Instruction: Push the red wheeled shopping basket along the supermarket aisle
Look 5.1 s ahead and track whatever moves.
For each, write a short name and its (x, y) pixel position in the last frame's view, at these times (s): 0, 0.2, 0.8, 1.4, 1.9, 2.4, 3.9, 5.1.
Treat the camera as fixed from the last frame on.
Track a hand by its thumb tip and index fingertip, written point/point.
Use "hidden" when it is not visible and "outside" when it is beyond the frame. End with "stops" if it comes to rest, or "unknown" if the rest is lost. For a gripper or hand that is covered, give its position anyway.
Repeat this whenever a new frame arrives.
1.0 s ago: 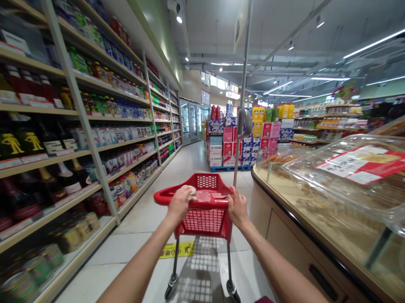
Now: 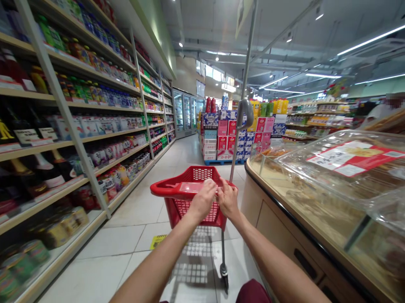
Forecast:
red wheeled shopping basket: (196, 200) (199, 198) (192, 199) (191, 200) (196, 199) (196, 199) (186, 208) (187, 211)
crumpled white wiping cloth: (214, 189) (188, 185) (204, 192) (207, 191) (185, 187) (172, 190) (184, 202) (180, 207)
left hand: (202, 193)/(210, 187) (189, 190)/(196, 183) (197, 189)/(204, 184) (198, 193)/(206, 186) (185, 191)/(193, 185) (178, 191)/(186, 184) (191, 207)/(197, 195) (188, 213)/(195, 200)
right hand: (221, 187)/(221, 177) (222, 186)/(221, 176) (219, 187)/(217, 177) (220, 186)/(218, 177) (222, 184)/(220, 176) (218, 183)/(216, 174) (229, 193)/(224, 190) (240, 192)/(235, 196)

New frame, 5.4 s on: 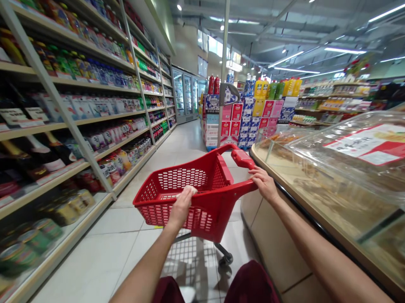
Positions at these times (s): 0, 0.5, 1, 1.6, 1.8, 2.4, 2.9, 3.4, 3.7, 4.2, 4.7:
red wheeled shopping basket: (190, 195) (195, 196) (197, 195) (197, 195) (197, 193) (194, 191) (195, 190) (197, 192) (201, 193) stops
crumpled white wiping cloth: (190, 191) (160, 198) (172, 196) (204, 188) (222, 186) (216, 181) (228, 179) (243, 179) (252, 178) (257, 175) (264, 171)
left hand: (190, 199)/(199, 189) (168, 205)/(176, 194) (177, 205)/(184, 194) (200, 192)/(199, 181) (220, 200)/(220, 181) (188, 204)/(192, 191) (189, 208)/(193, 193) (189, 211)/(194, 196) (190, 213)/(195, 197) (193, 213)/(198, 195) (197, 214)/(200, 194)
right hand: (254, 177)/(248, 180) (260, 176)/(254, 178) (267, 175)/(260, 177) (245, 179)/(243, 170) (224, 188)/(223, 180) (222, 185)/(217, 183) (234, 178)/(228, 175) (234, 187)/(233, 177) (259, 180)/(252, 177) (253, 181)/(248, 175) (259, 179)/(254, 173)

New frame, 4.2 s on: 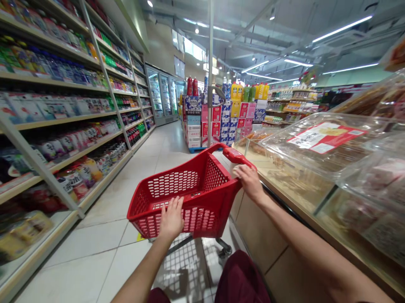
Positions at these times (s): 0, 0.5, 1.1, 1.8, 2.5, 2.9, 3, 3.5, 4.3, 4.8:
crumpled white wiping cloth: (237, 172) (242, 168) (230, 173) (214, 185) (235, 167) (235, 166) (217, 179) (227, 173) (221, 173) (220, 173)
left hand: (179, 218)/(182, 198) (183, 217)/(184, 197) (180, 217)/(184, 198) (183, 217)/(186, 197) (181, 219)/(184, 199) (178, 219)/(180, 199) (176, 218)/(180, 199) (173, 218)/(175, 200) (172, 220)/(175, 201) (168, 221)/(168, 209)
right hand: (233, 178)/(229, 173) (238, 175)/(234, 170) (233, 180)/(228, 175) (224, 185)/(218, 182) (234, 174)/(230, 170) (235, 171)/(231, 168) (228, 178)/(222, 175) (233, 176)/(228, 174) (223, 178)/(219, 176) (215, 183)/(212, 181)

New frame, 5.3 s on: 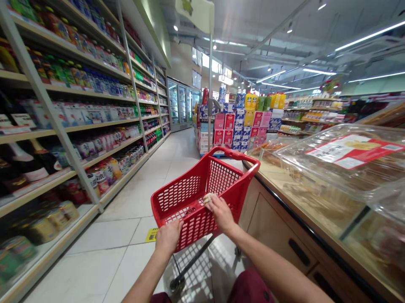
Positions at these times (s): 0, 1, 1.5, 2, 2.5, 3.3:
red wheeled shopping basket: (201, 200) (211, 200) (217, 203) (215, 202) (212, 206) (214, 207)
crumpled white wiping cloth: (208, 200) (223, 226) (220, 223) (247, 217) (227, 224) (219, 232)
left hand: (182, 221)/(180, 226) (196, 232)/(198, 224) (201, 235)/(208, 221) (203, 241)/(208, 224) (205, 246)/(209, 228) (205, 249)/(209, 231)
right hand: (214, 201)/(211, 198) (222, 231)/(217, 227) (226, 226)/(222, 222) (236, 222)/(234, 220) (229, 230)/(226, 226) (223, 241)/(217, 232)

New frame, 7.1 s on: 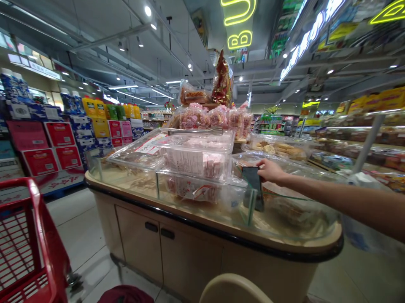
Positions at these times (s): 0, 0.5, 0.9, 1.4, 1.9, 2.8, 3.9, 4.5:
red wheeled shopping basket: (27, 248) (27, 248) (27, 248) outside outside outside outside outside
dark smartphone: (253, 188) (258, 199) (259, 221) hidden hidden hidden hidden hidden
right hand: (256, 176)/(254, 169) (270, 186)/(265, 186) (180, 187)/(175, 187) outside outside outside (46, 290)/(41, 275) outside

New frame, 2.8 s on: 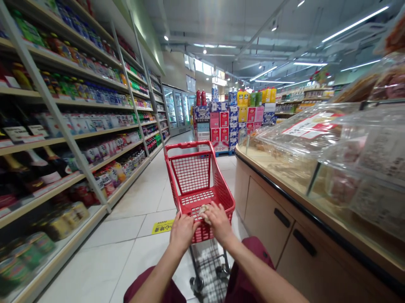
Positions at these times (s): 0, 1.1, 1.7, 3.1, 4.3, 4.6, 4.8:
red wheeled shopping basket: (199, 192) (193, 192) (185, 191) (185, 194) (173, 209) (173, 206) (173, 203)
crumpled white wiping cloth: (204, 212) (203, 216) (192, 214) (187, 223) (178, 203) (146, 198) (190, 194)
left hand: (198, 220)/(196, 225) (202, 216)/(204, 214) (196, 217)/(197, 211) (186, 221)/(188, 222) (179, 208)/(183, 201) (149, 204)/(153, 194) (186, 199)/(189, 187)
right hand: (211, 214)/(206, 211) (225, 201)/(223, 191) (216, 207)/(214, 196) (213, 210)/(211, 204) (222, 199)/(219, 200) (228, 197)/(224, 198) (200, 200)/(197, 191)

